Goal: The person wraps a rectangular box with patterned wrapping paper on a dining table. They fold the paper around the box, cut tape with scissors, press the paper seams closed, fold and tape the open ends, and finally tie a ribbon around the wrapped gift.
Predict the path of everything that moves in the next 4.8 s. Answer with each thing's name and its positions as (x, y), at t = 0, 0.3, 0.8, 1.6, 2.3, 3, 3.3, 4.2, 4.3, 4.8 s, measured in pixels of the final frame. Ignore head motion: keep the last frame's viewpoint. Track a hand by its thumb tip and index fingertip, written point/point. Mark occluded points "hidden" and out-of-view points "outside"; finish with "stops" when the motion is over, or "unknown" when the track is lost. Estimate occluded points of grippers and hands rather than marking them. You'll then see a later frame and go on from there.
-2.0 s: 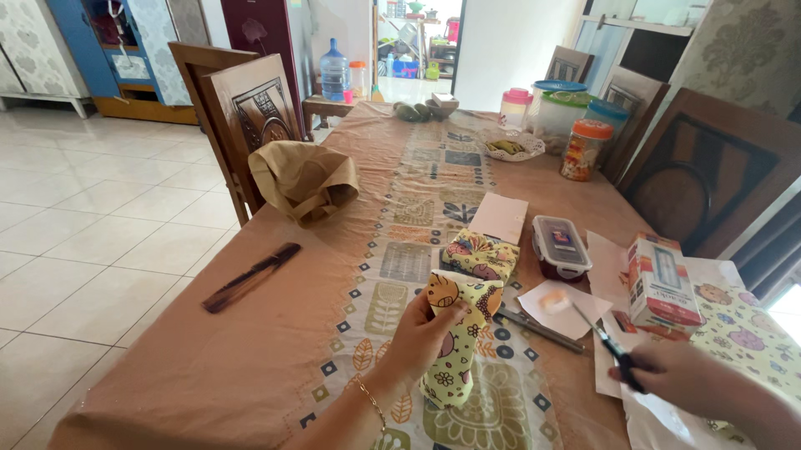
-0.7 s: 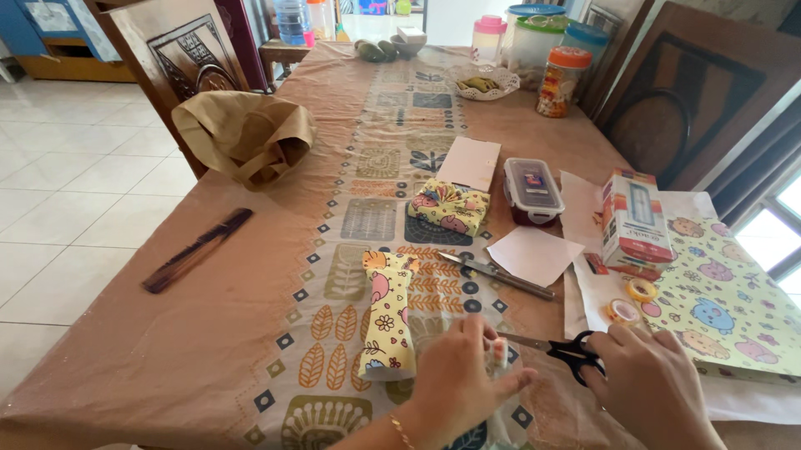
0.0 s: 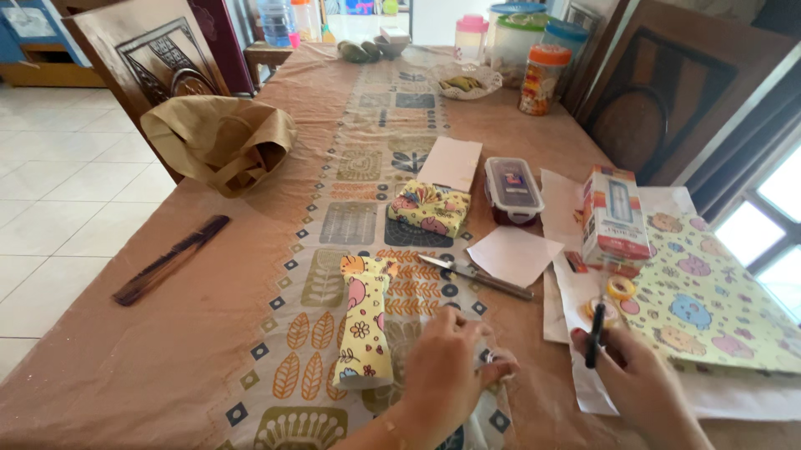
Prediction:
long gift in yellow patterned paper: (364, 323) (366, 324) (384, 320) (379, 330) (391, 324) (357, 286) (356, 287) (365, 312) (363, 311) (367, 328)
black-handled scissors: (597, 328) (505, 319) (417, 311) (457, 407) (426, 281) (404, 357) (401, 357) (411, 350) (413, 346) (416, 341)
white tape roll: (487, 359) (490, 363) (497, 372) stops
left hand: (503, 354)/(478, 331) (373, 276)/(343, 262) (385, 333)/(383, 316) (371, 360)/(362, 308) (382, 365)/(383, 306) (349, 324)/(343, 270) (346, 326)/(344, 272) (355, 353)/(357, 292) (357, 354)/(357, 297) (361, 366)/(365, 298)
right hand: (582, 342)/(589, 351) (507, 328)/(481, 333) (409, 330)/(394, 330) (461, 416)/(453, 438) (444, 309)/(452, 306) (423, 377)/(443, 380) (412, 375)/(428, 379) (415, 364)/(433, 380) (423, 365)/(438, 380) (437, 355)/(433, 364)

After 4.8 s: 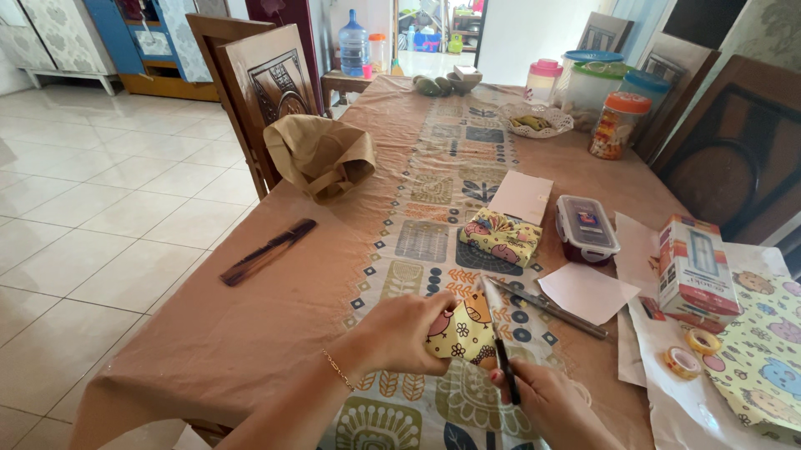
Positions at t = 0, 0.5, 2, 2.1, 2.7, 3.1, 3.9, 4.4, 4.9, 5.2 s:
long gift in yellow patterned paper: (456, 331) (452, 319) (437, 348) (438, 342) (450, 336) (434, 329) (442, 338) (442, 338) (441, 334) (464, 356)
left hand: (447, 367)/(451, 304) (482, 332)/(451, 286) (446, 340)/(456, 308) (445, 343)/(456, 308) (456, 348)/(460, 305) (433, 306)/(433, 279) (419, 327)/(444, 302) (426, 328)/(441, 318) (413, 315)/(419, 276) (444, 341)/(451, 297)
right hand: (509, 371)/(502, 379) (509, 371)/(517, 361) (468, 321)/(463, 314) (472, 316)/(471, 309) (464, 289)/(460, 268) (475, 313)/(481, 258) (425, 362)/(448, 304) (426, 361)/(437, 325) (433, 392)/(454, 318) (487, 377)/(462, 331)

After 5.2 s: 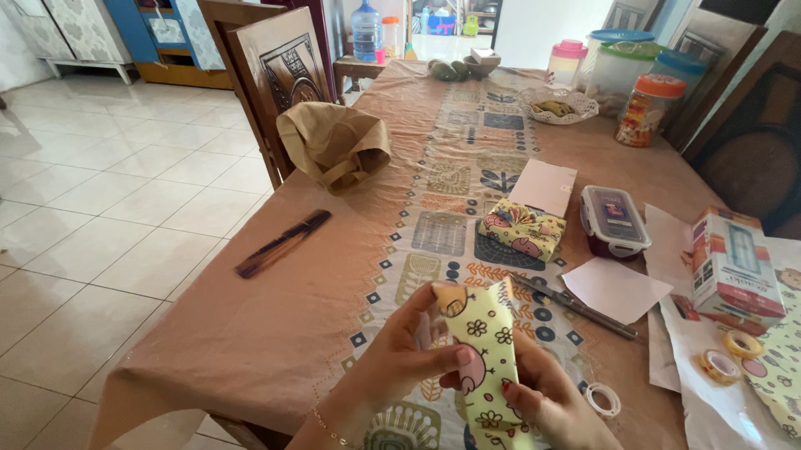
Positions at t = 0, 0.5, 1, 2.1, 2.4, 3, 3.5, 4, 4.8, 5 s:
long gift in yellow patterned paper: (486, 363) (481, 363) (470, 342) (481, 395) (476, 342) (439, 338) (464, 340) (487, 329) (467, 332) (464, 332)
left hand: (465, 349)/(472, 299) (500, 379)/(482, 316) (500, 374)/(467, 331) (500, 389)/(483, 340) (502, 379)/(459, 299) (462, 352)/(437, 315) (483, 373)/(450, 298) (502, 377)/(462, 299) (470, 364)/(475, 335) (467, 352)/(474, 330)
right hand: (510, 386)/(481, 332) (505, 358)/(492, 348) (490, 397)/(499, 301) (507, 353)/(500, 342) (497, 371)/(525, 347) (471, 349)/(487, 335) (483, 360)/(490, 351) (495, 386)/(529, 298) (516, 367)/(526, 348) (513, 341)/(524, 342)

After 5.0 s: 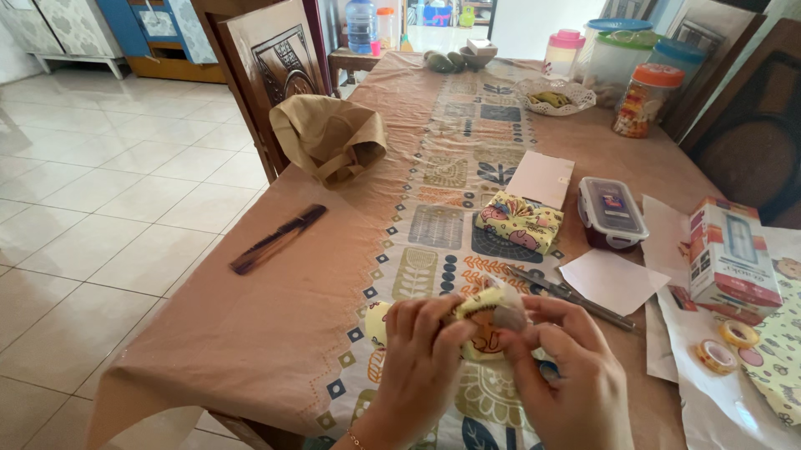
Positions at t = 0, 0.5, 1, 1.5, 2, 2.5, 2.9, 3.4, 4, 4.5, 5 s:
long gift in yellow patterned paper: (461, 325) (458, 322) (464, 329) (470, 300) (466, 327) (472, 330) (478, 335) (455, 329) (492, 358) (495, 350) (496, 358)
left hand: (464, 345)/(471, 323) (464, 342)/(462, 308) (464, 340)/(462, 313) (485, 334)/(437, 274) (492, 363)/(466, 322) (497, 362)/(463, 325) (500, 358)/(461, 325) (488, 347)/(446, 317) (469, 350)/(450, 294) (502, 372)/(486, 303) (503, 370)/(496, 312)
right hand: (509, 334)/(521, 335) (490, 343)/(510, 312) (464, 346)/(490, 309) (475, 332)/(476, 295) (486, 362)/(506, 325) (455, 368)/(471, 342) (451, 364)/(476, 356) (463, 357)/(478, 324) (512, 343)/(510, 319) (506, 354)/(508, 333) (504, 356)/(502, 335)

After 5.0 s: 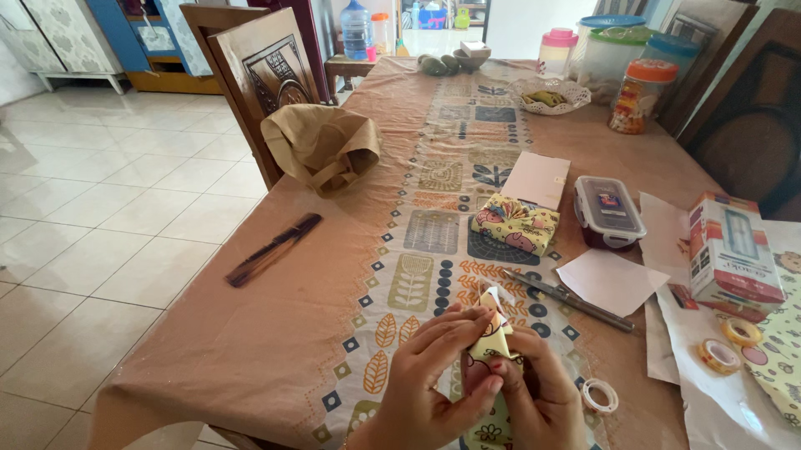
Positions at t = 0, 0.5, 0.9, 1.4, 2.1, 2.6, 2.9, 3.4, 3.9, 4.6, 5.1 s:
long gift in yellow patterned paper: (487, 365) (483, 378) (483, 385) (481, 382) (481, 369) (467, 367) (467, 384) (483, 370) (473, 339) (458, 367) (461, 366)
left hand: (492, 378)/(484, 318) (491, 376)/(485, 316) (490, 387)/(490, 348) (456, 341)/(473, 324) (479, 328)/(482, 301) (482, 419)/(486, 329) (456, 442)/(477, 342) (507, 425)/(481, 342) (501, 389)/(464, 320) (485, 429)/(494, 368) (499, 434)/(494, 339)
right hand: (497, 363)/(494, 341) (493, 363)/(491, 333) (497, 375)/(504, 315) (490, 397)/(517, 344) (487, 380)/(507, 335) (477, 351)/(484, 322) (506, 360)/(508, 352) (509, 381)/(516, 367) (524, 357)/(524, 296) (460, 412)/(467, 350) (455, 376)/(463, 358)

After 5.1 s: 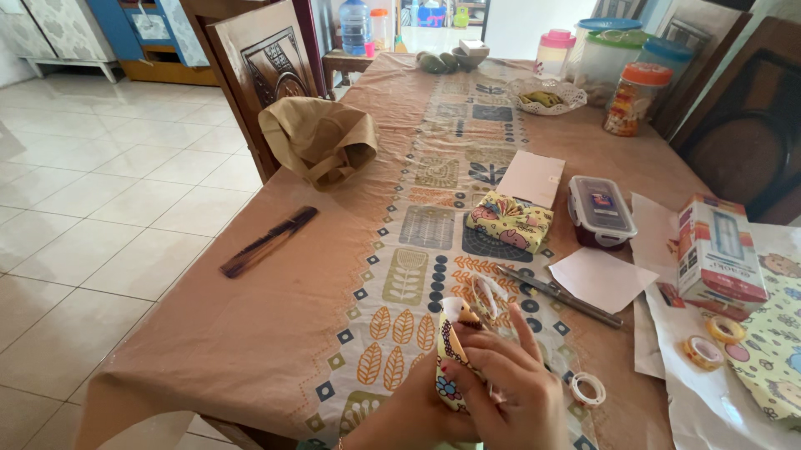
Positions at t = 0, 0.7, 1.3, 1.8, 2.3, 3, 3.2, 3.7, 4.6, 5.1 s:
long gift in yellow patterned paper: (458, 357) (475, 378) (469, 347) (447, 329) (458, 362) (468, 371) (473, 373) (484, 385) (482, 403) (479, 408)
left hand: (494, 424)/(491, 333) (489, 438)/(493, 349) (473, 386)/(472, 313) (485, 340)/(470, 293) (454, 336)/(446, 291) (453, 365)/(446, 335) (455, 374)/(443, 327) (467, 390)/(467, 332) (487, 387)/(494, 365) (476, 367)/(484, 347)
right hand: (452, 367)/(460, 351) (497, 348)/(482, 343) (494, 329)/(493, 315) (492, 366)/(515, 294) (450, 377)/(479, 328) (468, 374)/(483, 331) (472, 377)/(486, 334) (483, 401)/(497, 346) (467, 405)/(493, 337) (467, 402)/(475, 343)

